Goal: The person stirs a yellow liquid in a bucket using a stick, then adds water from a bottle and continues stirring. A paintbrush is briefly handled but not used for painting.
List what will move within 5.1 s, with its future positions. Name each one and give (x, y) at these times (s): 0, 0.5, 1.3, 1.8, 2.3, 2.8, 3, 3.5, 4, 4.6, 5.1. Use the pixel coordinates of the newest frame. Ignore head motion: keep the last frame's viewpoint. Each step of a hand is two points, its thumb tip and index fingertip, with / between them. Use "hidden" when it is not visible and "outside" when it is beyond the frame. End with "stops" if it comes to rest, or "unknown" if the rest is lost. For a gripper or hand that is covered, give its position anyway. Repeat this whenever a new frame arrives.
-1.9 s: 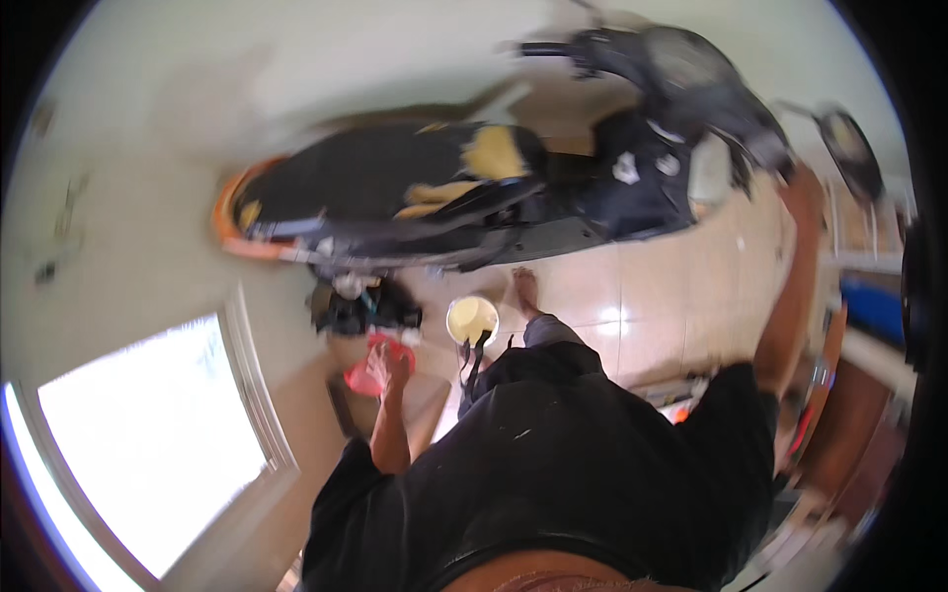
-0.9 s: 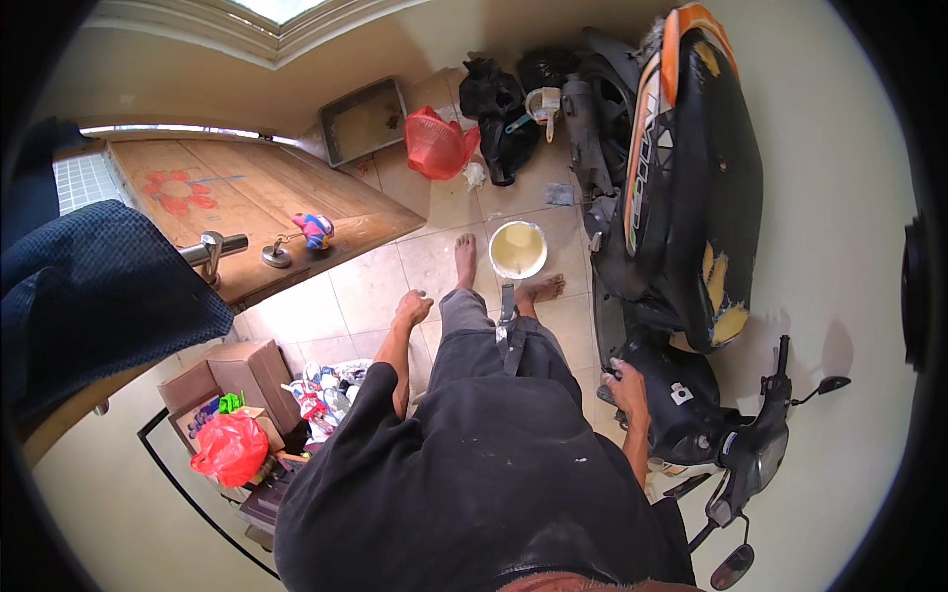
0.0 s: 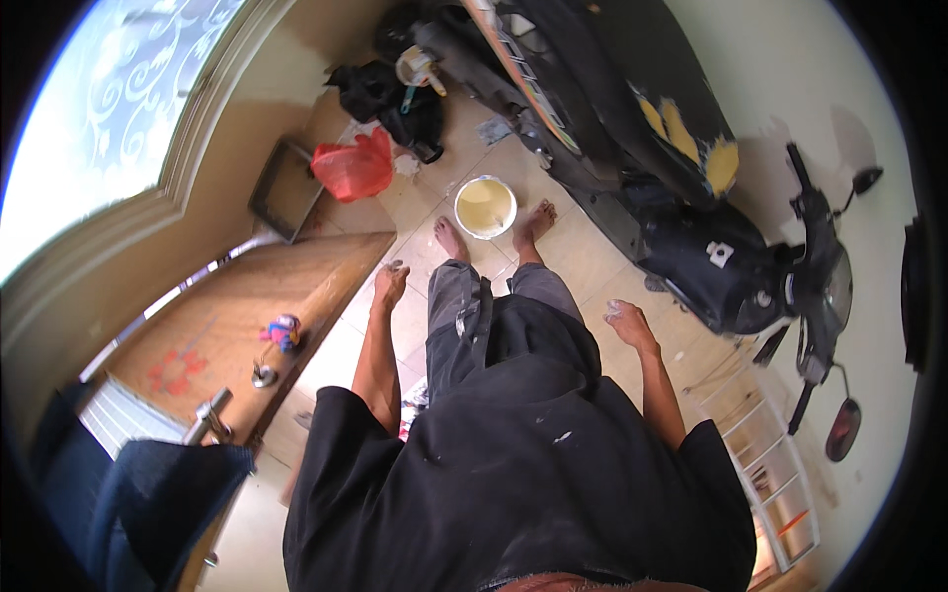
flat pale stirring stick: (498, 222) (498, 222) (498, 222) (498, 222) (498, 222) (498, 222) (498, 222) (498, 222) (498, 222) (500, 212) (502, 203)
left hand: (407, 269)/(403, 262) (418, 221)/(421, 215) (419, 226)/(422, 221) (385, 220)/(392, 215) (385, 228)/(383, 219) (396, 215)/(399, 207) (415, 225)/(419, 219) (437, 278)/(442, 269) (441, 284)/(445, 275) stops
right hand: (607, 316)/(613, 302) (527, 417)/(529, 414) (523, 348)/(525, 342) (489, 314)/(493, 309) (500, 322)/(501, 317) (518, 366)/(525, 361) (511, 310)/(516, 305) (513, 230)/(512, 230) (518, 220)/(508, 221) (503, 227)/(501, 227) (488, 219)/(489, 218)

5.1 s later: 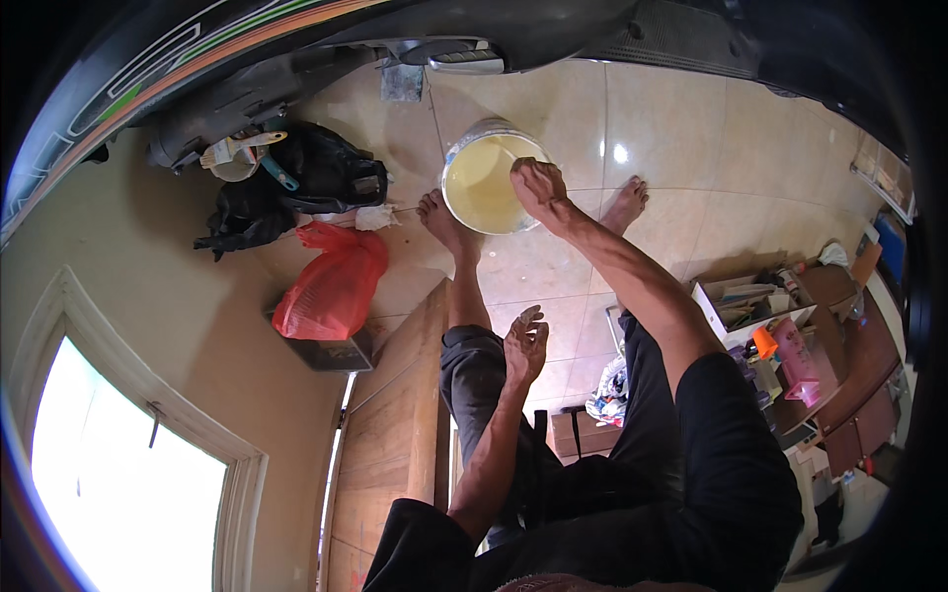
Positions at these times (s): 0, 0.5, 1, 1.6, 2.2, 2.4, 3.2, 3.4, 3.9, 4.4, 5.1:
flat pale stirring stick: (507, 158) (504, 161) (519, 182) (529, 190) (497, 192) (487, 192) (502, 158) (509, 172) (528, 186) (537, 195) (555, 194)
right hand: (511, 200)/(511, 198) (510, 190)/(510, 189) (546, 201)/(550, 201) (557, 212)/(561, 214) (510, 186)/(510, 187) (499, 201)/(497, 203) (513, 184)/(514, 185) (533, 198)/(532, 196) (554, 215)/(558, 218) (553, 203)/(566, 207) (569, 208)/(580, 211)

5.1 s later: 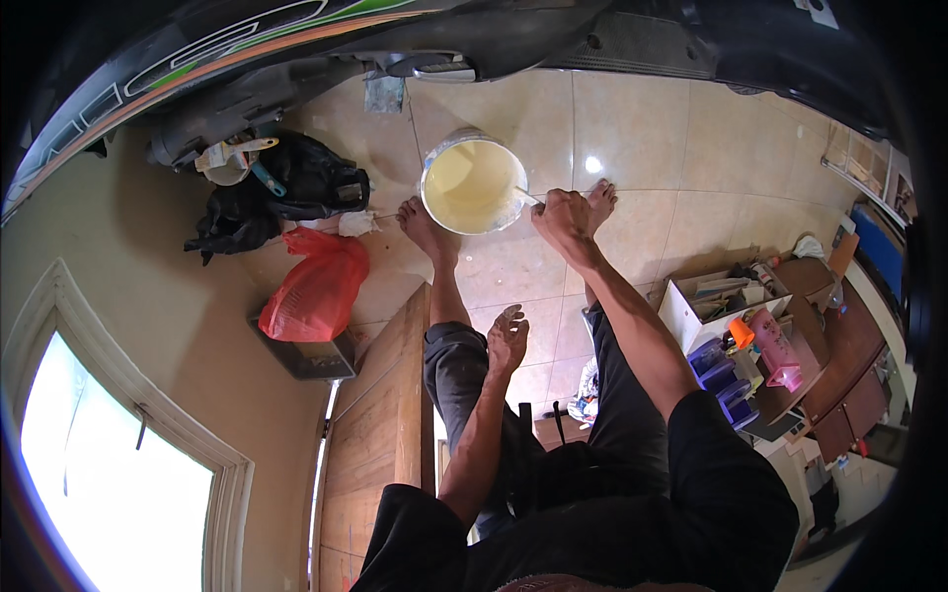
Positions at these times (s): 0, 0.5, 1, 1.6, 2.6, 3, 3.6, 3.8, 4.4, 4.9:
flat pale stirring stick: (527, 195) (478, 212) (478, 226) (492, 241) (540, 206) (551, 213) (509, 232) (512, 230) (542, 187) (465, 198)
left hand: (525, 323)/(518, 306) (523, 318)/(515, 300) (534, 311)/(527, 293) (529, 313)/(522, 295) (531, 308)/(525, 292) (531, 310)/(524, 293) (532, 313)/(525, 297) (531, 311)/(525, 296) (531, 309)/(525, 294) (515, 299)/(509, 285)
right hand: (540, 208)/(550, 210) (500, 227)/(502, 235) (502, 256)/(501, 255) (524, 266)/(528, 265) (562, 212)/(567, 223) (577, 226)/(587, 231) (538, 255)/(543, 254) (547, 231)/(552, 234) (566, 190)/(583, 194) (515, 208)/(516, 217)

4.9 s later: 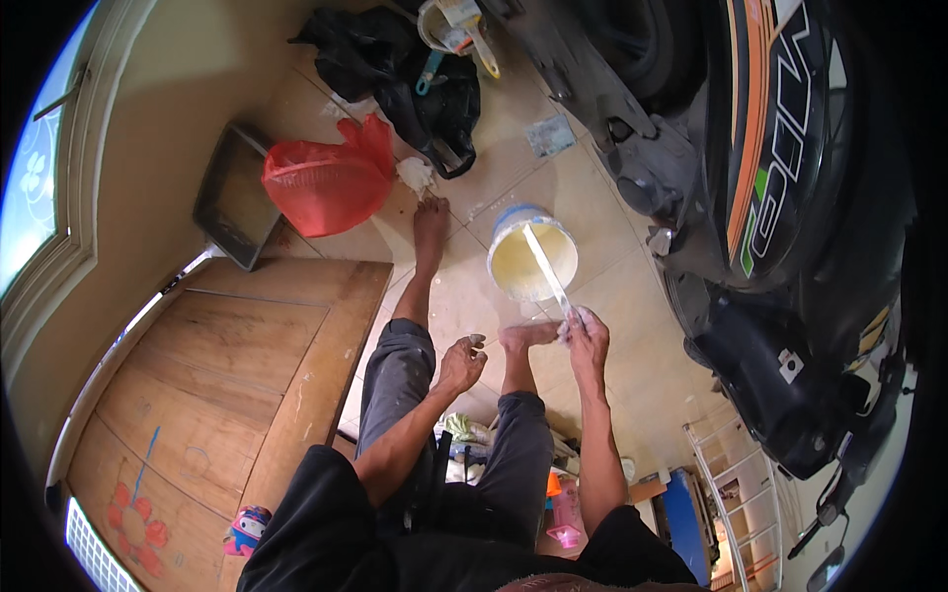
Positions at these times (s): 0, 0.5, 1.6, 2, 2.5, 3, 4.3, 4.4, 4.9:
flat pale stirring stick: (548, 272) (485, 123) (499, 61) hidden hidden hidden hidden hidden hidden
paintbrush with yellow handle: (471, 27) (471, 27) (471, 27) (471, 23) (472, 21) (457, 14) (592, 350) (594, 351) (586, 352)
left hand: (482, 352)/(480, 337) (490, 312)/(483, 296) (494, 311)/(491, 293) (495, 310)/(492, 292) (496, 308)/(493, 288) (498, 308)/(496, 289) (468, 293)/(458, 276) (468, 289)/(458, 272) (487, 292)/(481, 273)
right hand: (573, 313)/(564, 316) (508, 154)/(502, 164) (506, 81)/(510, 85) (497, 66)/(503, 62) (485, 65)/(500, 38) (473, 56)/(490, 23) (579, 382)/(566, 373) (577, 381)/(565, 373) (555, 373)/(556, 377)

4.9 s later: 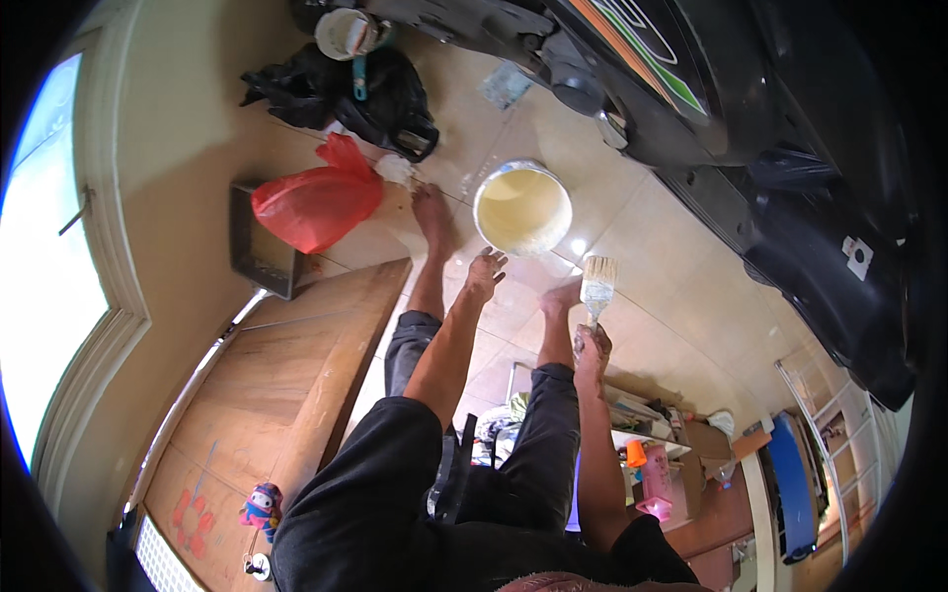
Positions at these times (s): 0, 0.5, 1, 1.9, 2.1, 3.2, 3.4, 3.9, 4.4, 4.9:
white plastic paint bucket: (523, 209) (523, 209) (506, 204) (535, 214) (530, 241) (647, 427) (650, 429) (623, 443) (645, 475) (694, 469)
paintbrush with yellow handle: (597, 293) (608, 309) (608, 324) (645, 347) (648, 350) (792, 403) (797, 394) (791, 429) (791, 430) (785, 441)
left hand: (498, 259)/(493, 243) (492, 258)/(479, 252) (469, 220)/(455, 207) (506, 234)/(504, 225) (499, 262)/(488, 255) (603, 505)/(575, 485) (598, 509)/(567, 494) (556, 507)/(545, 472) (568, 524)/(569, 495) (647, 492)/(640, 473)
right hand: (581, 327)/(583, 331) (588, 340)/(588, 342) (584, 351)/(585, 356) (614, 368)/(616, 375) (613, 367)/(615, 376) (735, 409)/(725, 397) (739, 403)/(729, 388) (729, 431)/(719, 417) (724, 444)/(716, 447) (736, 454)/(725, 460)

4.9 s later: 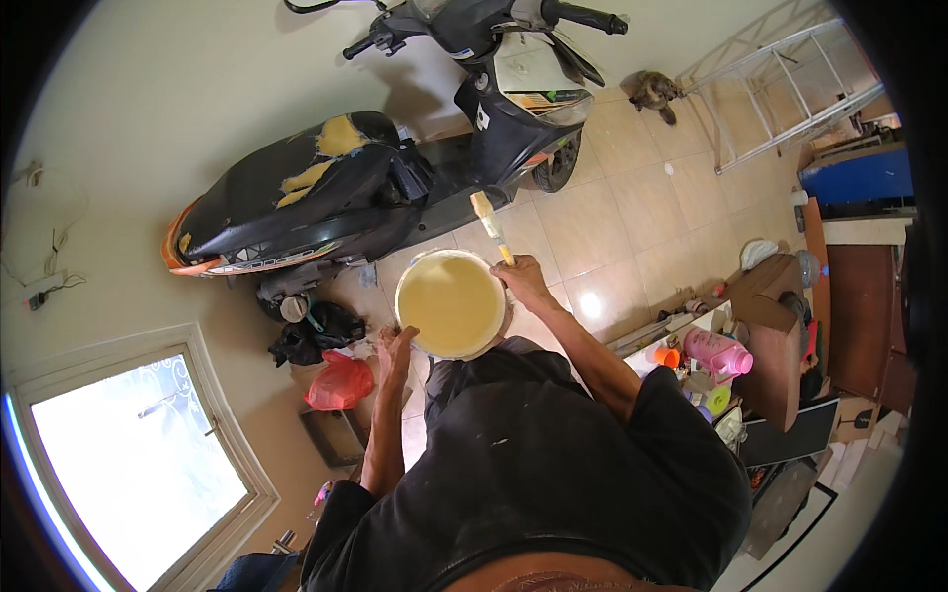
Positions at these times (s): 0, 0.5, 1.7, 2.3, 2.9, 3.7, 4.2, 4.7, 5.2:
white plastic paint bucket: (450, 303) (462, 293) (388, 350) (408, 323) (400, 314) stops
paintbrush with yellow handle: (492, 228) (515, 221) (362, 307) (381, 300) (373, 291) (386, 299) stops
left hand: (412, 330)/(412, 330) (424, 314)/(422, 317) (401, 381)/(404, 381) (422, 342)/(426, 350) (412, 330)/(419, 335) (452, 336)/(445, 345) (450, 331)/(442, 340) (446, 334)/(438, 343) (444, 347)/(446, 351)
right hand: (493, 270)/(498, 279) (511, 262)/(513, 269) (385, 312)/(385, 308) (396, 298)/(395, 294) (389, 291)/(390, 286) (402, 294)/(398, 287) (405, 290)/(399, 281) (398, 297)/(389, 282) (407, 293)/(396, 280)

